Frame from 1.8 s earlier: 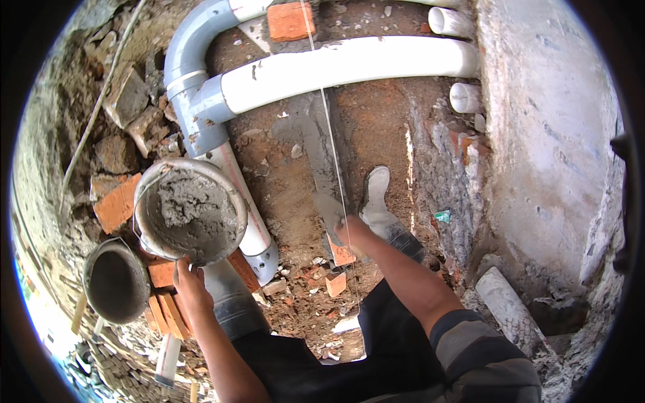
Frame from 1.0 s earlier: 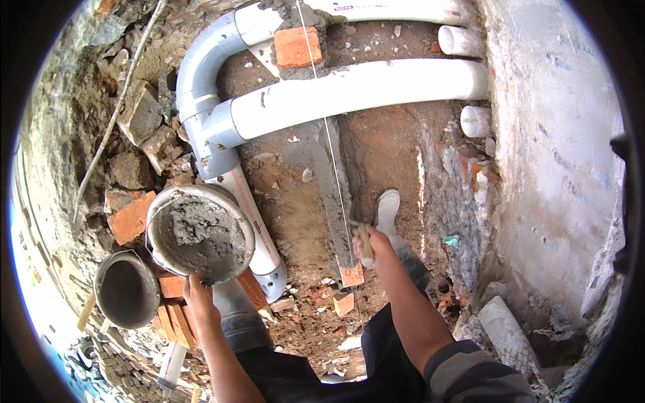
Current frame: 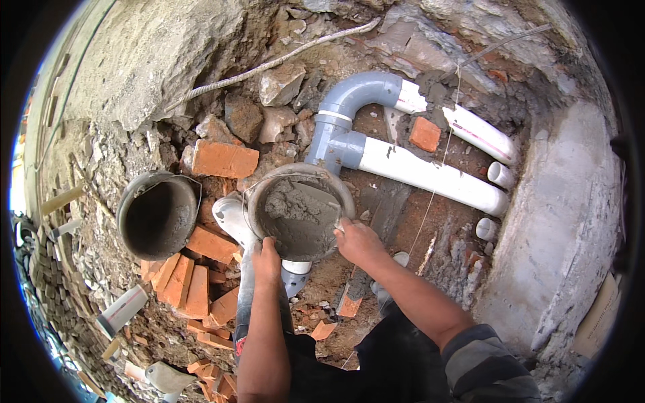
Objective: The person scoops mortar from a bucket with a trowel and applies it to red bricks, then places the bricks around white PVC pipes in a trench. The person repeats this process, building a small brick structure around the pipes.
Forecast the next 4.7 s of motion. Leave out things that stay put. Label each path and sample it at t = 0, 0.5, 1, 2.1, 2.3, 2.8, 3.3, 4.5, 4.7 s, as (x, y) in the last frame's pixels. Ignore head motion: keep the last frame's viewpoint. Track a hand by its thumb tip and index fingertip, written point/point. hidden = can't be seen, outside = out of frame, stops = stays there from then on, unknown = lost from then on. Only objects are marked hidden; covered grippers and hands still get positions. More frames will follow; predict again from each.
trowel with wooden handle: (331, 210) (320, 249) (429, 269) (405, 266) (417, 224) (386, 270) (386, 226) (390, 250) (387, 258)
left hand: (271, 238)/(274, 238) (277, 236)/(264, 226) (316, 249)/(298, 227) (324, 251)/(308, 224) (323, 255)/(307, 228) (324, 252)/(310, 227) (324, 254)/(309, 229) (335, 265)/(325, 241) (334, 263)/(325, 240)
right hand: (337, 239)/(345, 231) (329, 264)/(330, 257) (423, 297)/(422, 289) (412, 255)/(407, 257) (421, 225)/(415, 229) (394, 262)/(386, 268) (390, 241)/(391, 237) (389, 264)/(389, 261) (383, 275)/(390, 269)

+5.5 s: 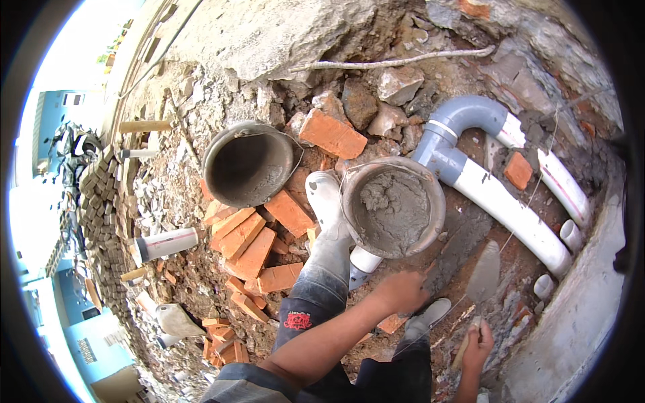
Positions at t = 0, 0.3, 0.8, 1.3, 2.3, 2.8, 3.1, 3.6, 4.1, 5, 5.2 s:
trowel with wooden handle: (477, 300) (407, 230) stops
long red brick: (333, 134) (333, 134) (325, 132) (511, 200) (476, 235) (475, 232) (472, 233) (469, 232) (468, 233) (474, 234) (474, 234)
left hand: (422, 293)/(415, 285) (420, 315)/(420, 314) (427, 300)/(430, 287) (413, 310)/(409, 303) (397, 321)/(400, 307) (400, 321)/(404, 307) (399, 318)/(402, 304) (400, 315)/(403, 301) (401, 312)/(406, 298) (412, 310)/(415, 295) (391, 277)/(396, 258)
right hand: (471, 325)/(473, 317) (426, 250)/(437, 233) (328, 155)/(343, 120) (504, 218)/(516, 191) (462, 231)/(487, 236) (460, 228)/(487, 234) (463, 235)/(488, 231) (462, 237)/(479, 230) (461, 241)/(478, 233) (468, 252)/(477, 238) (481, 300)/(487, 295)

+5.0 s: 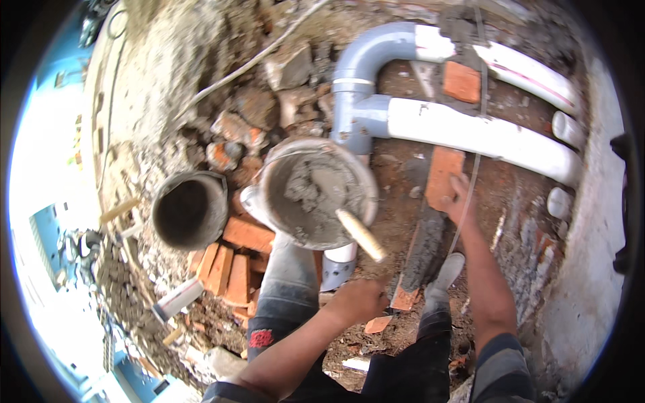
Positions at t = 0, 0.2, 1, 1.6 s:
red brick: (221, 270) (221, 270) (218, 265) (328, 325)
left hand: (382, 296)/(386, 277) (329, 273)/(332, 249) (218, 283)/(210, 270) (332, 371)/(319, 345)
right hand: (449, 199)/(454, 180) (488, 246)/(494, 238) (424, 345)/(430, 339) (369, 370)/(405, 318)

